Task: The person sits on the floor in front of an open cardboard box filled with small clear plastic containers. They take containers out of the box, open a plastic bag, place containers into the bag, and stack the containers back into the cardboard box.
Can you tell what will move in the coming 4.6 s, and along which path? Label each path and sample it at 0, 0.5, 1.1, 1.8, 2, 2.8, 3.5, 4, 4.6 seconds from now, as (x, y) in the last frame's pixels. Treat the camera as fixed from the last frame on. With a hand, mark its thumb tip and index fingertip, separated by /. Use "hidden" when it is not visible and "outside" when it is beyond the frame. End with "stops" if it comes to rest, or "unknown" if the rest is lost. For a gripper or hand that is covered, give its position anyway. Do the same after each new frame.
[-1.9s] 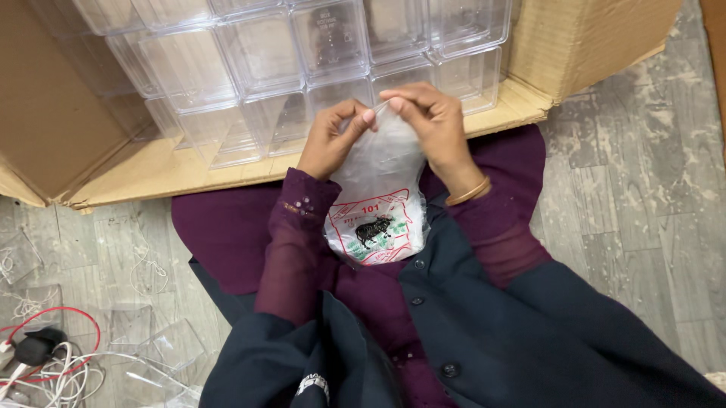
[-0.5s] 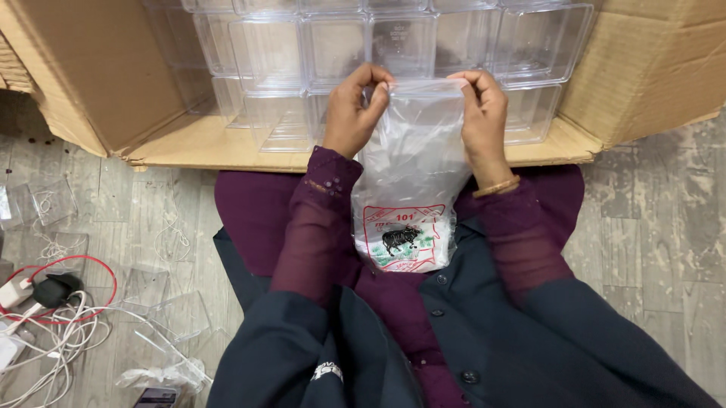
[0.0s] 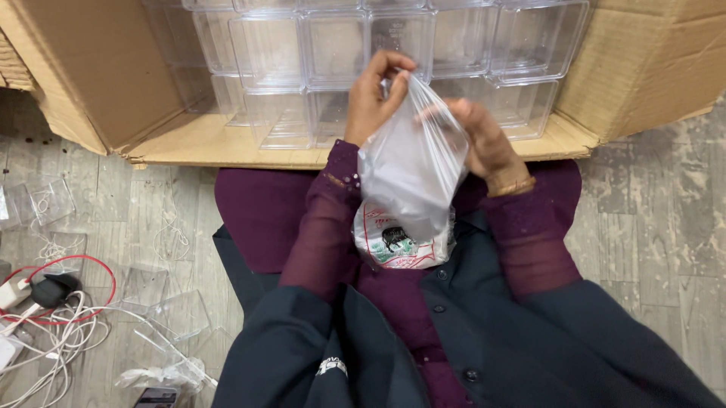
clear plastic bag: (411, 159) (601, 193) hidden hidden hidden hidden hidden hidden hidden
clear plastic bag: hidden (423, 164) (379, 169) (381, 155) (388, 162) (398, 69) (405, 122) (414, 205) (602, 190)
clear plastic container: (414, 170) (595, 198) hidden hidden hidden hidden hidden hidden hidden
clear plastic container: hidden hidden (396, 117) (396, 117) (396, 117) (403, 110) (407, 106) (419, 237) (603, 190)
left hand: (403, 77)/(404, 68) (423, 143)/(432, 119) (393, 240)/(426, 212) (397, 196)/(415, 162) (387, 164)/(397, 147) (353, 28)/(355, 2) (365, 76)/(370, 70) (420, 98)/(421, 90) (405, 147)/(415, 141)
right hand: (464, 106)/(425, 119) (648, 172)/(624, 158) (694, 151)/(708, 138) (421, 180)/(415, 162) (426, 165)/(420, 163) (443, 12)/outside (435, 69)/(426, 73) (459, 177)/(437, 179) (639, 188)/(627, 182)

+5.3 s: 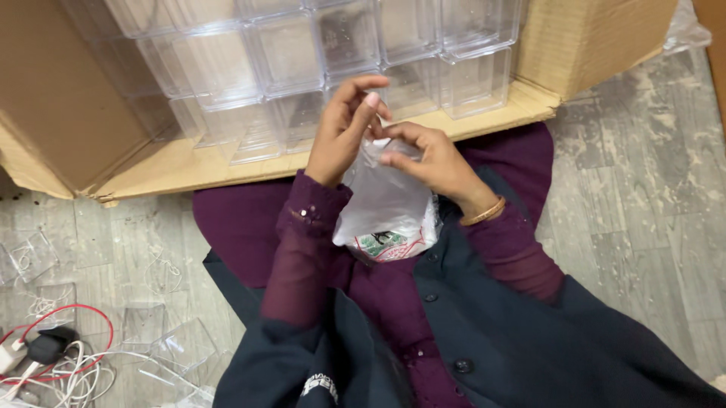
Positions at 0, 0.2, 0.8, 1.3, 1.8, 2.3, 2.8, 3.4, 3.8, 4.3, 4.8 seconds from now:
clear plastic bag: (380, 193) (381, 186) (383, 180) (374, 184) (366, 177) (366, 154) (336, 141) (481, 177) (602, 169) hidden hidden
clear plastic bag: hidden hidden hidden hidden hidden hidden hidden hidden (551, 261) (569, 168) (590, 161)
clear plastic container: (354, 96) (354, 96) (354, 96) (354, 96) (354, 96) (354, 96) (324, 110) (486, 167) (600, 169) hidden hidden
left hand: (375, 97)/(383, 80) (374, 144)/(362, 97) (365, 136)/(361, 138) (339, 120)/(347, 140) (298, 103)/(316, 129) (319, 98)/(326, 72) (276, 88)/(278, 81) (388, 122)/(389, 100) (422, 134)/(424, 125) (419, 137)/(423, 132) (422, 143)/(426, 139)
right hand: (385, 159)/(383, 135) (398, 141)/(396, 139) (399, 133)/(401, 129) (397, 112)/(386, 119) (409, 111)/(403, 126) (391, 82)/(372, 65) (342, 66)/(338, 70) (522, 170)/(504, 132) (664, 178)/(651, 179) (595, 118)/(596, 106) (562, 157)/(554, 148)

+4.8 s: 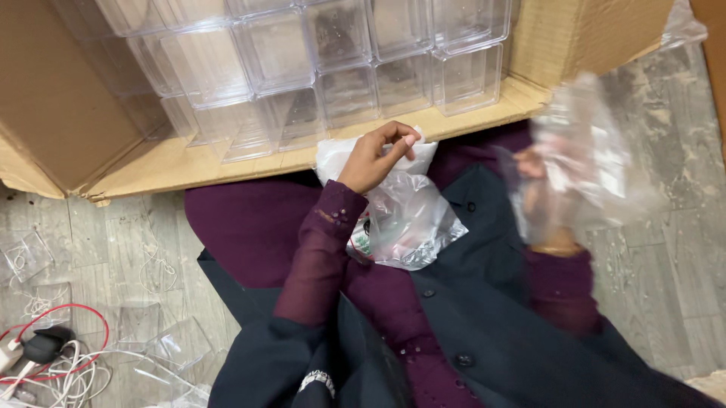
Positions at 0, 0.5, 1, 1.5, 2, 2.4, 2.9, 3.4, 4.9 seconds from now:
clear plastic bag: (581, 159) (381, 110) (350, 116) (331, 138) (302, 152) (307, 150) (307, 162) (322, 129) (315, 125)
clear plastic bag: (411, 221) (363, 237) (338, 239) (309, 253) (274, 234) (277, 221) (278, 221) (268, 201) (295, 194)
clear plastic container: (277, 52) (277, 52) (277, 52) (277, 52) (277, 52) (277, 52) (277, 52) (277, 52) (323, 132)
left hand: (412, 141)/(416, 137) (360, 167)/(345, 135) (315, 170)/(319, 174) (315, 208)/(310, 210) (264, 128)/(276, 103) (266, 104)/(282, 92) (273, 102)/(280, 94) (255, 87)/(252, 103) (268, 47)/(268, 51)
right hand: (552, 154)/(544, 146) (364, 132)/(355, 105) (424, 69)/(345, 77) (339, 91)/(331, 87) (302, 114)/(304, 115) (297, 100)/(300, 98) (305, 92)/(303, 90) (350, 51)/(345, 63) (332, 63)/(313, 74)

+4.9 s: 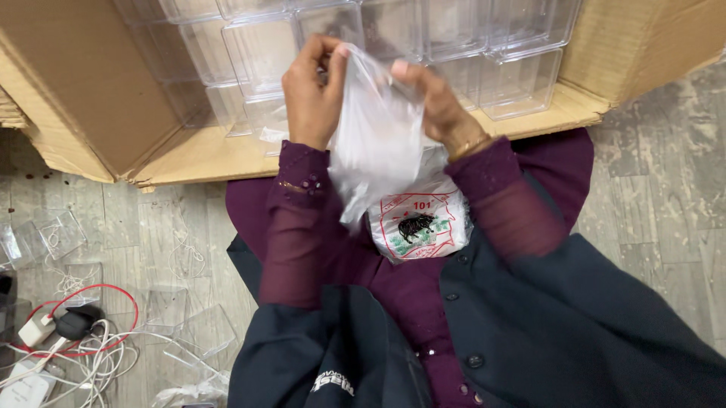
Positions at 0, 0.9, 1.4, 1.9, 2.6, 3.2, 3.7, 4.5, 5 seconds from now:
clear plastic bag: (377, 130) (623, 173) hidden hidden hidden hidden hidden hidden hidden
clear plastic bag: (352, 198) (379, 180) (357, 205) (413, 185) (420, 174) (376, 131) (351, 148) (359, 170) (372, 224)
clear plastic container: (378, 136) (625, 171) hidden hidden hidden hidden hidden hidden hidden
clear plastic container: hidden (339, 106) (339, 106) (339, 106) (339, 106) (339, 106) (339, 117) (356, 167) (381, 242)
left hand: (340, 50)/(338, 54) (392, 147)/(405, 128) (351, 117)/(358, 97) (406, 102)/(400, 81) (408, 132)/(410, 134) (328, 108)/(318, 107) (304, 109)/(304, 82) (304, 156)/(308, 148) (349, 109)/(348, 110)
right hand: (401, 69)/(378, 78) (655, 183)/(640, 188) (671, 37)/(654, 30) (626, 104)/(622, 97) (443, 114)/(440, 111) (392, 77)/(383, 73) (382, 103)/(360, 79) (369, 124)/(369, 121) (399, 175)/(381, 179)

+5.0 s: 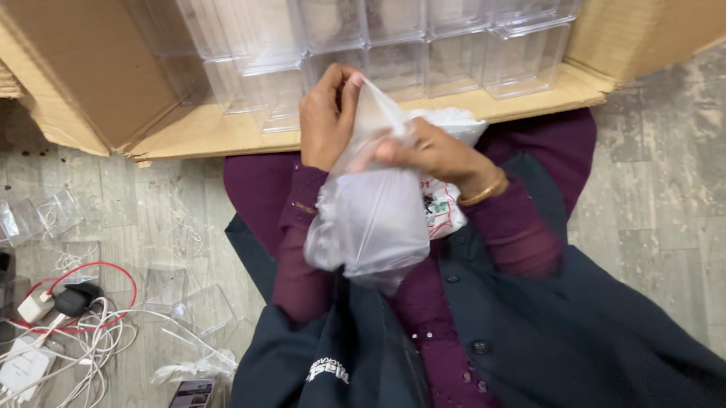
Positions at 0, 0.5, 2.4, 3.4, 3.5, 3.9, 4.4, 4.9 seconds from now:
pack of plastic bags with bull print: (440, 187) (440, 187) (440, 187) (420, 190) (423, 191) (417, 191) (412, 202) (430, 214)
clear plastic bag: (372, 198) (630, 183) hidden hidden hidden hidden hidden hidden
clear plastic container: (380, 221) (631, 182) hidden hidden hidden hidden hidden hidden
left hand: (350, 78)/(349, 80) (330, 102)/(331, 92) (172, 294)/(162, 294) (282, 89)/(229, 81) (281, 94)/(235, 84) (351, 158)/(351, 137) (375, 126)/(373, 107) (389, 126)/(386, 109)
right hand: (400, 146)/(382, 152) (696, 185)/(676, 177) (659, 79)/(660, 78) (426, 152)/(421, 132) (425, 152)/(423, 137) (418, 152)/(422, 138) (418, 168)/(419, 152) (449, 192)/(450, 172)

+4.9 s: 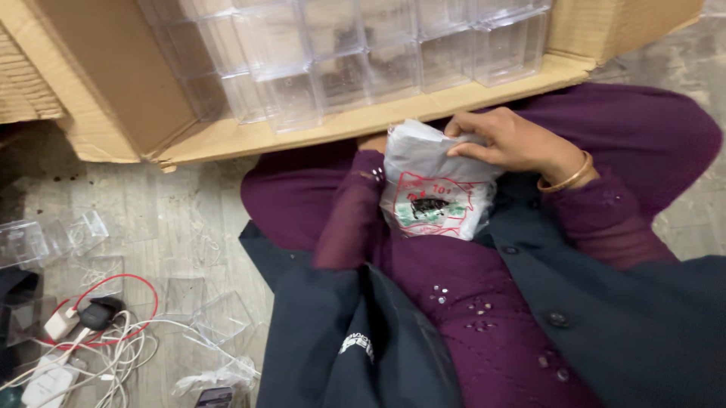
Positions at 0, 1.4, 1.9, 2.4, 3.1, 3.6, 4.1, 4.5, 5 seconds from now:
left hand: (392, 119)/(387, 105) (358, 160)/(354, 158) (364, 166)/(355, 174) (350, 139)/(338, 133) (281, 186)/(277, 168) (382, 173)/(379, 167) (388, 168)/(389, 166) (400, 169)/(407, 159) (380, 155)/(380, 142)
right hand: (453, 155)/(452, 138) (456, 151)/(455, 136) (458, 152)/(460, 137) (456, 151)/(458, 137) (454, 155)/(452, 142) (459, 155)/(460, 143) (462, 154)/(461, 142) (464, 154)/(464, 143) (471, 155)/(470, 144)

